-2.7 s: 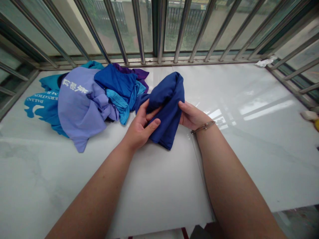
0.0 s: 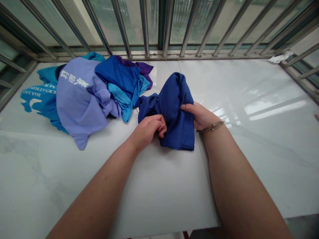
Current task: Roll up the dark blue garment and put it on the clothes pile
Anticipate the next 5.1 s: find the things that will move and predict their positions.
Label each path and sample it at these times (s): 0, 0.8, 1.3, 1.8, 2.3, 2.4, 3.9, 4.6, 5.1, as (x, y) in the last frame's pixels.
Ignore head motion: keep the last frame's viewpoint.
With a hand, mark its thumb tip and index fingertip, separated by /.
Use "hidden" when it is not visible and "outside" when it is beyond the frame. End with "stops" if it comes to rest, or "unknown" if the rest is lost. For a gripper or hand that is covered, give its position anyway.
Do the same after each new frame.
dark blue garment: (174, 112) (177, 125) (180, 130) (179, 133) (175, 135) (175, 136) (187, 122) (162, 115) (163, 128)
left hand: (163, 123)/(158, 130) (164, 118)/(158, 106) (170, 118)/(166, 111) (169, 122)/(165, 115) (141, 114)/(156, 101) (144, 118)/(159, 103) (171, 128)/(166, 108) (141, 101)/(148, 101) (143, 104)/(151, 110)
right hand: (178, 107)/(172, 100) (204, 110)/(177, 121) (178, 109)/(173, 105) (180, 107)/(171, 107) (187, 102)/(173, 112) (185, 111)/(173, 117) (215, 81)/(198, 77) (192, 89)/(184, 81) (176, 108)/(169, 106)

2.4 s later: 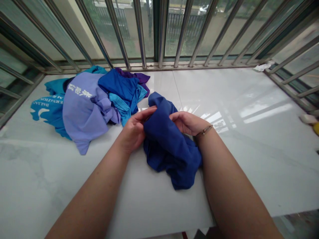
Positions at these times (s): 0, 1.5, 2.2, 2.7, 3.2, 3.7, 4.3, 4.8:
dark blue garment: (169, 139) (181, 126) (158, 121) (159, 132) (155, 131) (158, 133) (166, 137) (171, 152)
left hand: (140, 124)/(155, 111) (167, 133)/(162, 115) (138, 109)/(145, 109) (141, 112)/(148, 116) (136, 107)/(142, 112) (143, 111)/(148, 114) (168, 129)/(159, 113) (168, 130)/(163, 131)
right hand: (178, 117)/(168, 122) (203, 90)/(189, 87) (184, 98)/(178, 90) (170, 114)/(165, 113) (174, 120)/(165, 118) (172, 119)/(173, 121) (174, 111)/(173, 115) (174, 105)/(173, 109)

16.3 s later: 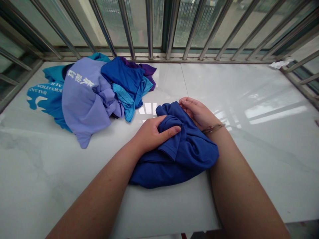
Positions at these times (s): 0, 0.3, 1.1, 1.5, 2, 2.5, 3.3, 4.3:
dark blue garment: (179, 150) (179, 150) (179, 150) (179, 150) (180, 150) (179, 150) (179, 149) (185, 130)
left hand: (181, 128)/(171, 129) (181, 128)/(170, 130) (181, 128)/(170, 130) (181, 128)/(171, 130) (181, 128)/(171, 130) (181, 128)/(170, 130) (171, 120)/(174, 118) (166, 118)/(168, 116)
right hand: (180, 101)/(181, 104) (179, 101)/(181, 104) (179, 101)/(181, 104) (180, 101)/(181, 104) (179, 101)/(181, 105) (180, 101)/(181, 104) (184, 109)/(175, 105) (201, 94)/(185, 92)

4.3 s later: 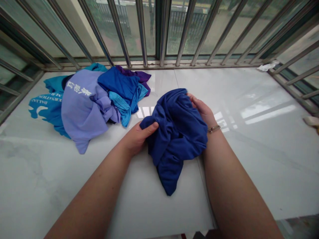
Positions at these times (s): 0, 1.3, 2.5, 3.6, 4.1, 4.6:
dark blue garment: (176, 133) (137, 96) (142, 99) stops
left hand: (158, 122)/(162, 120) (144, 113)/(130, 103) (156, 156)/(147, 139) stops
right hand: (189, 99)/(177, 97) (175, 106)/(169, 103) outside outside outside outside

